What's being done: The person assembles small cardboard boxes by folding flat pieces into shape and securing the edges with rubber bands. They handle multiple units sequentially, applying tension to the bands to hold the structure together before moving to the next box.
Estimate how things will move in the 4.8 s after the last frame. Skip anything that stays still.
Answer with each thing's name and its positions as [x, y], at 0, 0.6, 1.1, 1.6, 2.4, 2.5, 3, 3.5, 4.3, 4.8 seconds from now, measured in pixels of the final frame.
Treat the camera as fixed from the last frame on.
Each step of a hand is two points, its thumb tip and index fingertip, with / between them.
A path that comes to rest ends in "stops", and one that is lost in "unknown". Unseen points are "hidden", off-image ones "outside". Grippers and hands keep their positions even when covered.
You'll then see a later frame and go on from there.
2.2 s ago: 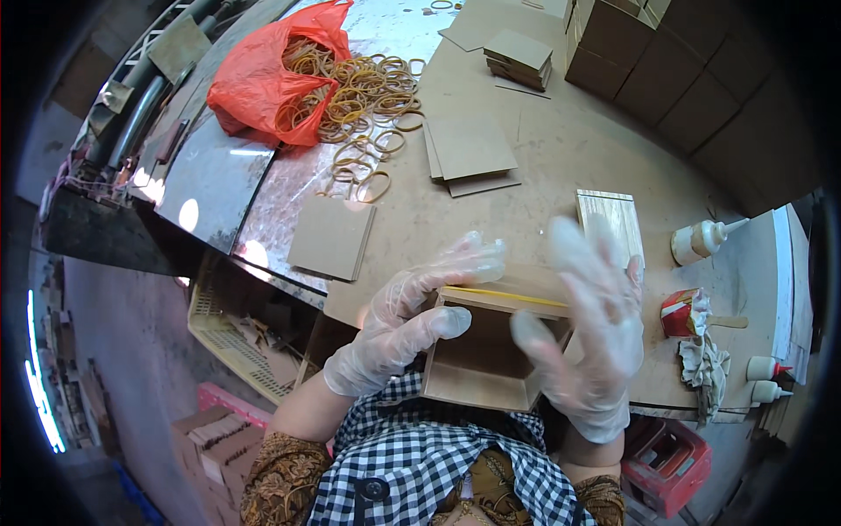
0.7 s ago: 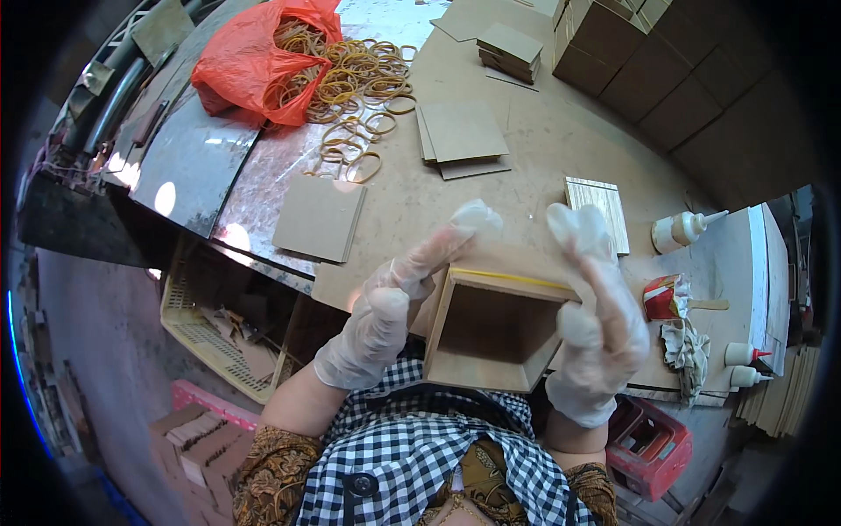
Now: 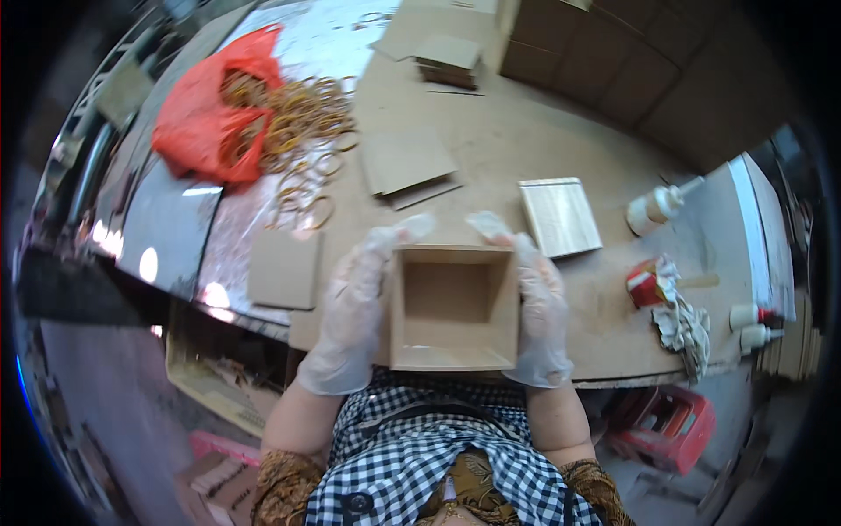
small open cardboard box: [453, 308] [430, 308] [428, 301] [430, 281] [437, 287] [439, 279] [443, 296] [434, 315] [446, 310] [445, 308]
left hand: [388, 237]/[414, 232] [393, 249]/[399, 243] [370, 250]/[393, 251] [348, 262]/[385, 237] [357, 272]/[385, 235] [341, 254]/[382, 238] [352, 250]/[376, 206] [349, 284]/[378, 222] [376, 280]/[399, 227] [295, 268]/[312, 218]
right hand: [519, 247]/[495, 236] [503, 254]/[478, 243] [503, 246]/[468, 235] [515, 269]/[495, 234] [508, 275]/[515, 231] [517, 268]/[515, 233] [559, 252]/[534, 240] [548, 292]/[501, 241] [532, 306]/[495, 225] [615, 289]/[559, 227]

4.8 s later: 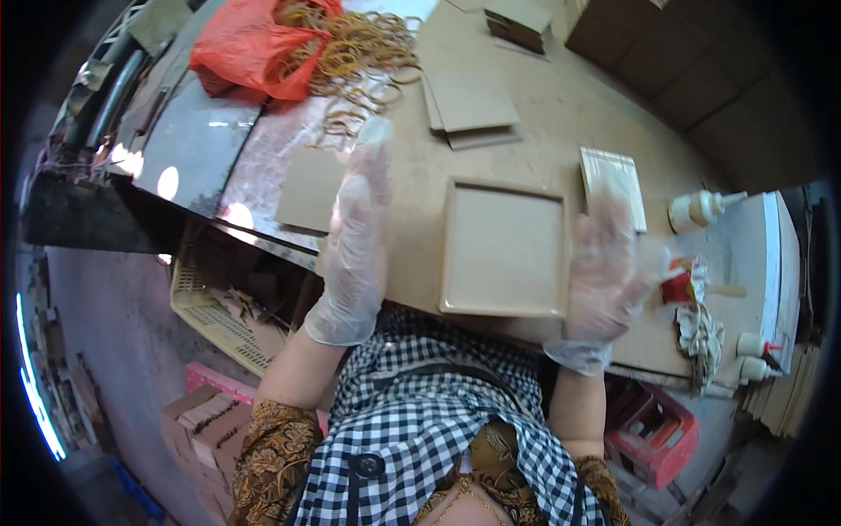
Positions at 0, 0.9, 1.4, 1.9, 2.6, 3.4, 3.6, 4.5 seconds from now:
yellow rubber band: hidden hidden hidden [538, 155] [516, 225] [496, 278] [493, 272] [424, 252]
left hand: [347, 184]/[368, 139] [347, 72]/[334, 70] [326, 43]/[315, 45] [478, 137]/[480, 122] [340, 124]/[382, 45] [408, 260]/[462, 170] [403, 241]/[453, 163] [445, 211]/[465, 171]
right hand: [665, 271]/[616, 200] [602, 269]/[581, 257] [637, 272]/[614, 253] [495, 214]/[533, 160] [668, 186]/[696, 142] [567, 281]/[585, 197] [563, 276]/[574, 182] [574, 208]/[580, 157]

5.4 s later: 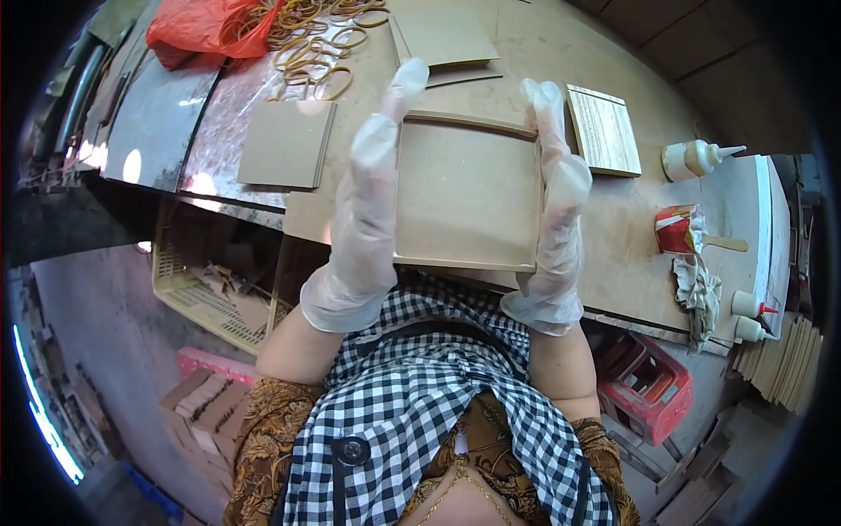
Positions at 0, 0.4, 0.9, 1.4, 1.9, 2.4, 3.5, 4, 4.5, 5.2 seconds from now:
small open cardboard box: [468, 192] [470, 195] [460, 181] [498, 188] [491, 189] [476, 199] [600, 27] [608, 31] stops
yellow rubber band: hidden hidden hidden hidden hidden [481, 106] [584, 38] [583, 48] stops
left hand: [379, 141]/[410, 87] [396, 143]/[432, 85] [373, 111]/[409, 76] [437, 133]/[443, 88] [463, 281]/[484, 109] [442, 288]/[443, 183] unknown
right hand: [627, 194]/[545, 95] [561, 190]/[539, 94] [611, 221]/[588, 151] [603, 203]/[590, 123] [607, 200]/[572, 119] [588, 203]/[548, 185] [634, 47]/[644, 33] [592, 76]/[593, 60] [592, 121]/[662, 116] [603, 197]/[613, 178]

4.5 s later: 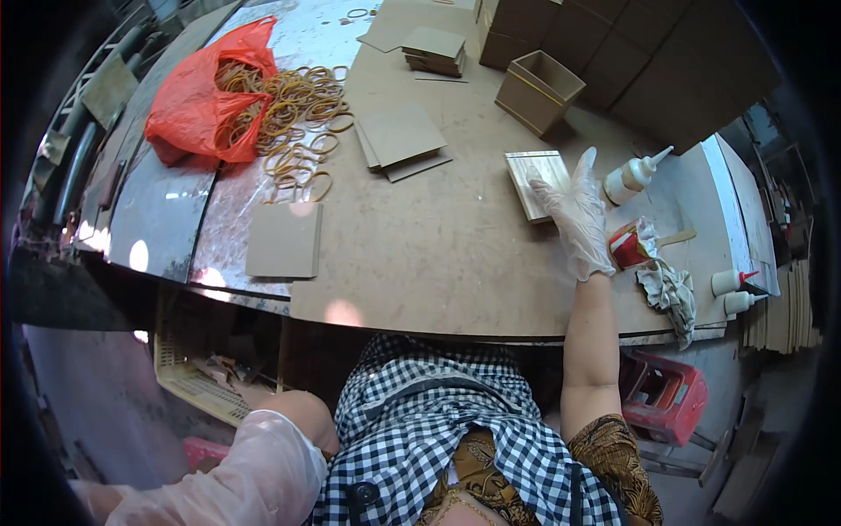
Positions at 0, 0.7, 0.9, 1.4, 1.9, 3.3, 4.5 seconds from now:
grooved wood-grain panel: [536, 181] [536, 181] [529, 188] [528, 186] [533, 189] [544, 218] [488, 297]
right hand: [531, 176]/[592, 149] [554, 238]/[559, 220] [530, 245]/[552, 216] [524, 247]/[543, 218] [523, 246]/[541, 218] [545, 286]/[564, 198] [473, 360]/[516, 221]

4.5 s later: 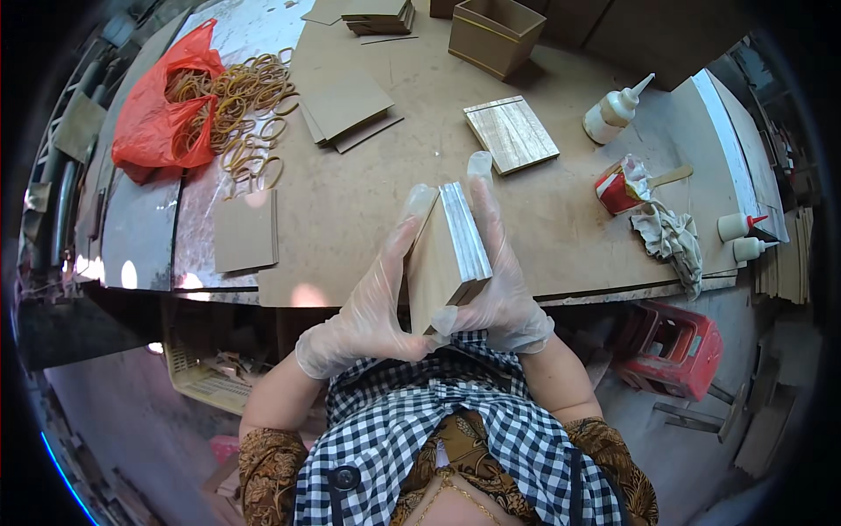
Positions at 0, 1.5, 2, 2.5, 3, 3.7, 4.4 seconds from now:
grooved wood-grain panel: [435, 263] [446, 142] stops
grooved wood-grain panel: hidden [433, 209] [443, 247] [425, 170] [410, 170] stops
grooved wood-grain panel: hidden hidden hidden hidden [453, 240] [497, 248] [395, 251]
grooved wood-grain panel: hidden hidden hidden hidden hidden [551, 230] [532, 227]
left hand: [437, 341]/[415, 216] [433, 289]/[389, 151] [448, 332]/[406, 193] [408, 219]/[400, 109] [444, 331]/[412, 176] [482, 320]/[472, 187] [381, 316]/[382, 205]
right hand: [430, 332]/[477, 174] [436, 304]/[494, 169] [454, 325]/[479, 172] [520, 266]/[541, 176] [453, 336]/[484, 178] [543, 308]/[546, 189] [588, 294]/[627, 217]

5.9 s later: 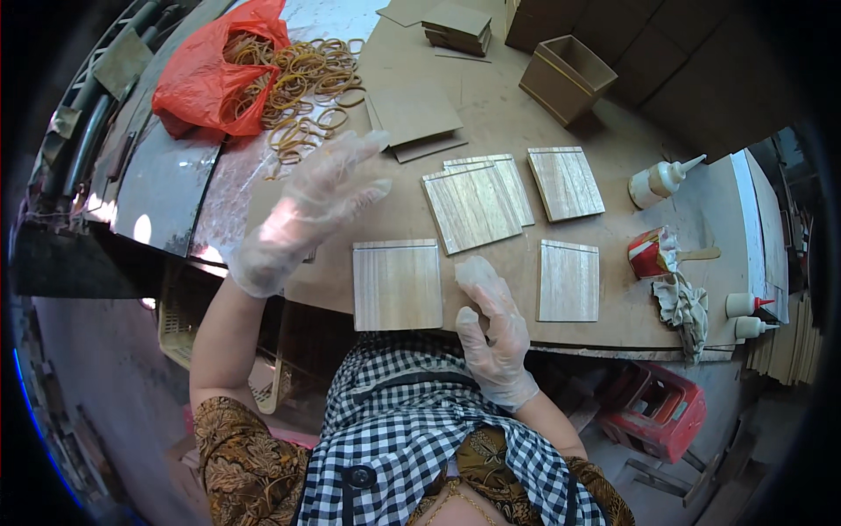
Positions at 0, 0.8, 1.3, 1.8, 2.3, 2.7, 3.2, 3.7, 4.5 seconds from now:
grooved wood-grain panel: [397, 284] [397, 284] [397, 284] [407, 286] [411, 287] [420, 286] [429, 287] [439, 292] [451, 294]
square brown cardboard sheet: [417, 112] [422, 104] [419, 249] [411, 235] [410, 236] [412, 232] [415, 226] [414, 234] [423, 240]
left hand: [378, 194]/[381, 143] [419, 148]/[400, 69] [398, 298]/[425, 178] [330, 305]/[352, 291] [344, 309]/[358, 304] [360, 308]/[365, 299] [371, 312]/[378, 292] [370, 316]/[380, 292] [406, 322]/[398, 283]
right hand: [451, 320]/[470, 276] [472, 299]/[485, 263] [456, 266]/[451, 232] [434, 245]/[425, 229] [430, 245]/[422, 231] [430, 239]/[424, 229] [429, 230]/[427, 219] [432, 239]/[424, 227] [442, 243]/[430, 228]

